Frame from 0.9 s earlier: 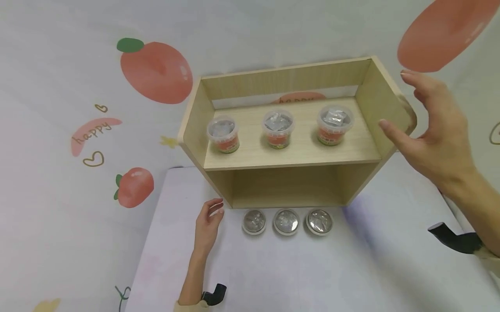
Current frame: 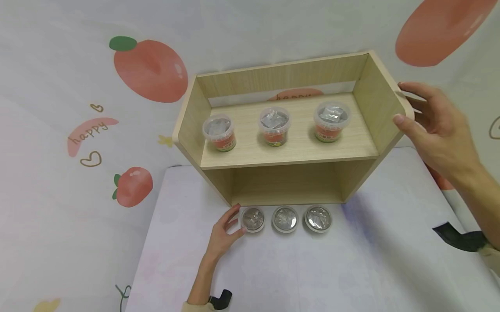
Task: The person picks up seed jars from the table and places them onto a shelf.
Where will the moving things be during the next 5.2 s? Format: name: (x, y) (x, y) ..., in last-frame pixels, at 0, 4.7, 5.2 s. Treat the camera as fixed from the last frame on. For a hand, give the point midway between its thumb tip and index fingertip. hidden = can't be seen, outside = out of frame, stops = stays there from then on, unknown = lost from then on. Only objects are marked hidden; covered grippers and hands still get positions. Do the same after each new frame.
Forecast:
seed jar with silver foil lid: (252, 220) (248, 183) (249, 184)
left hand: (239, 220) (247, 182) (248, 183)

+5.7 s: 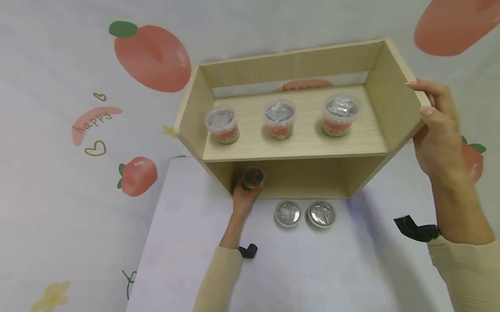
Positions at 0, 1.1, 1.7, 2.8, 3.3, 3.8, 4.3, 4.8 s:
left hand: (250, 178) (248, 200) (259, 210) (281, 217) (287, 214) (292, 213) stops

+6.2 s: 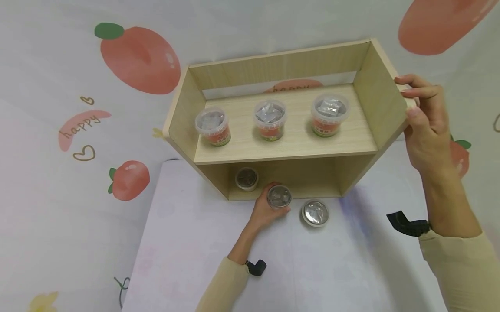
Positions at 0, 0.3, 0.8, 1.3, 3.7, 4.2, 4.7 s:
seed jar with silver foil lid: (279, 197) (280, 194) (280, 188) (280, 181) stops
left hand: (283, 197) (283, 194) (284, 187) (283, 179) (276, 180) (276, 191) (285, 201)

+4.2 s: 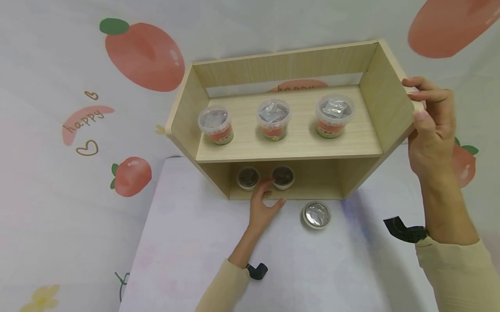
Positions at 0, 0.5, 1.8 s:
left hand: (278, 191) (286, 202) (313, 215)

